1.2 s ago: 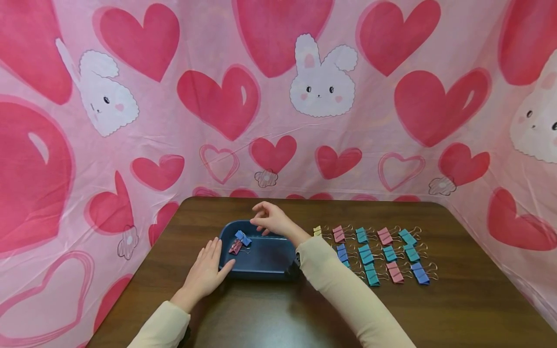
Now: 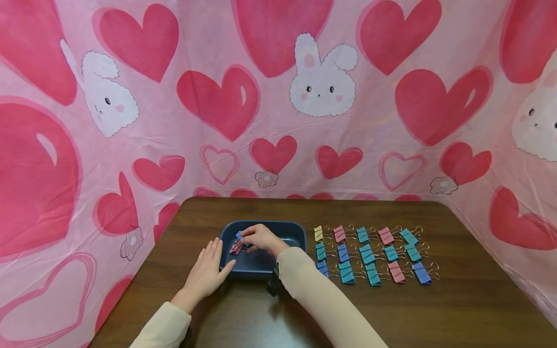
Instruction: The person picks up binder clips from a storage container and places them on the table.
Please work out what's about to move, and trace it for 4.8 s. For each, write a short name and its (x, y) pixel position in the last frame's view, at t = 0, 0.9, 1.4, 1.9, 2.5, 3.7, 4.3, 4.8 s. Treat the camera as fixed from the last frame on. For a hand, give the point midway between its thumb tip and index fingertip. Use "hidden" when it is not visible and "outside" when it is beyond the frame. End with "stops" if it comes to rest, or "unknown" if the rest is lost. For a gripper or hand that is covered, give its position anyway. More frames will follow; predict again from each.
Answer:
blue binder clip: (240, 236) (255, 234) (270, 228) (289, 225) (324, 214) (414, 218) (436, 243) (437, 249)
right hand: (238, 241) (255, 226) (275, 218) (298, 213) (336, 202) (435, 211) (457, 237) unknown

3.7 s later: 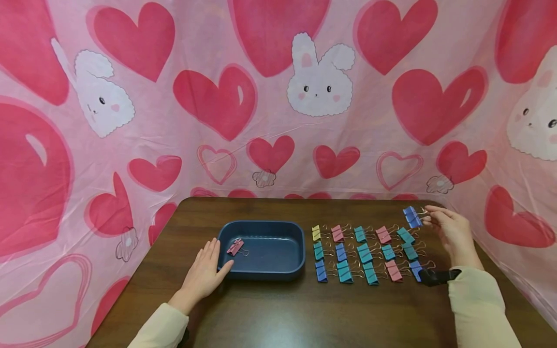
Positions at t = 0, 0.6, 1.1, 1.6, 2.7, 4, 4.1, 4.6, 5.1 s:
blue binder clip: (412, 217) (433, 241) (434, 248) (435, 254) stops
right hand: (432, 210) (453, 236) unknown

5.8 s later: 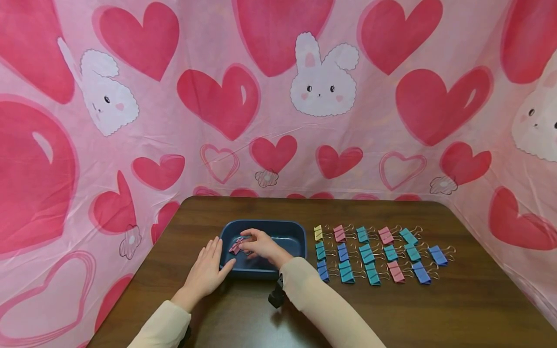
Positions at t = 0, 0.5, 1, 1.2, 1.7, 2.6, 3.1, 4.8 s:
pink binder clip: (237, 246) (236, 247) (246, 251) (253, 245) (278, 231) (333, 212) (372, 209) hidden
right hand: (238, 243) (237, 247) (245, 242) (253, 237) (281, 224) (344, 204) (383, 201) unknown

